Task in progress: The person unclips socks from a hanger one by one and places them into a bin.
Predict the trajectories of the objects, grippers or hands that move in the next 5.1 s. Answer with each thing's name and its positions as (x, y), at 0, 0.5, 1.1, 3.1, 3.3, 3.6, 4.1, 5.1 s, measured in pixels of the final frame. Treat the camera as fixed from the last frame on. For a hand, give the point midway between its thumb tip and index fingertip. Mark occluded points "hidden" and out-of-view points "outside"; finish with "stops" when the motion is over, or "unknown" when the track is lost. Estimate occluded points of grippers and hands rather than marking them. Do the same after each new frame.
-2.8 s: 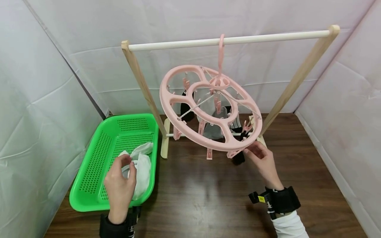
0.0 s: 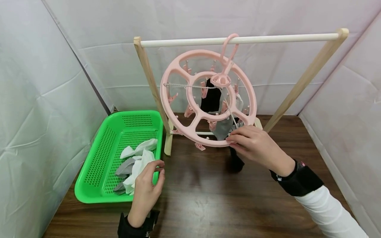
pink round clip hanger: (209, 97) (207, 95) (212, 91) (218, 95) (218, 95) stops
black sock: (236, 161) (236, 161) (236, 161) hidden (210, 171) (212, 166) (212, 169) (211, 172)
right hand: (228, 142) (213, 143) (199, 132) (190, 131) (200, 135) (228, 149) (225, 156) (210, 146)

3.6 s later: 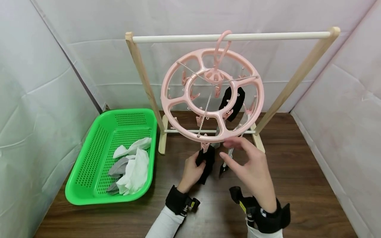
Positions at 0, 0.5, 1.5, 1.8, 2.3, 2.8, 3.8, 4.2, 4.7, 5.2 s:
black sock: (206, 164) (206, 167) (205, 170) (205, 171) (202, 178) (189, 173) (166, 164) (155, 161) (134, 156) (128, 158)
left hand: (206, 155) (206, 159) (205, 163) (206, 164) (204, 170) (190, 168) (167, 161) (155, 158) (132, 149) (125, 144)
right hand: (222, 147) (219, 154) (205, 144) (207, 142) (213, 142) (213, 144) (215, 166) (217, 167) (216, 167) (222, 167)

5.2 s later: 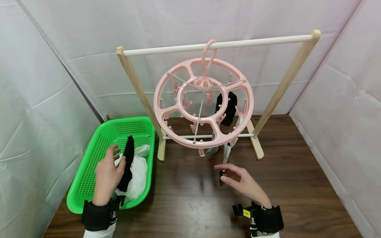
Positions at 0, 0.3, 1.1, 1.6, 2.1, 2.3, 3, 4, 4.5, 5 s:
black sock: (127, 163) (135, 156) stops
black and white striped sock: (226, 157) (226, 157) (226, 157) (226, 157) (221, 162) (222, 161) (220, 164) (202, 166) (196, 166) (196, 166)
left hand: (126, 149) (130, 150) (137, 157) (137, 160) (140, 162) (142, 163) (163, 165) (188, 164) (199, 162) (199, 158)
right hand: (219, 170) (223, 168) (240, 142) (228, 135) (229, 137) (230, 137) (226, 140) (208, 145) (200, 145) (198, 146)

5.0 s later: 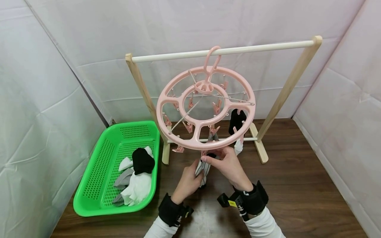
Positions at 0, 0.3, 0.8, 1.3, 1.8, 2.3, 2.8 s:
black and white striped sock: (203, 170) (204, 170) (201, 176) (191, 178) (174, 175) (144, 168) (136, 175)
left hand: (206, 163) (205, 165) (199, 174) (190, 176) (174, 168) (140, 158) (128, 156)
right hand: (205, 150) (205, 150) (206, 150) (208, 150) (212, 150) stops

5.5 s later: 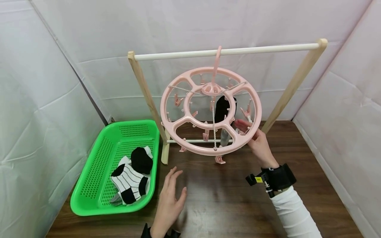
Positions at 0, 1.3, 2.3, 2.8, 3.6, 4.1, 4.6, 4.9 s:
gray sock: (225, 138) (225, 138) (225, 138) (214, 162) (210, 171) (192, 172) (168, 170) (156, 168)
left hand: (186, 177) (191, 183) (203, 165) (209, 154) (201, 166) (186, 168) (163, 167) (151, 168)
right hand: (239, 126) (223, 124) (223, 129) (222, 130) (222, 130) (222, 130) (219, 131) (215, 132)

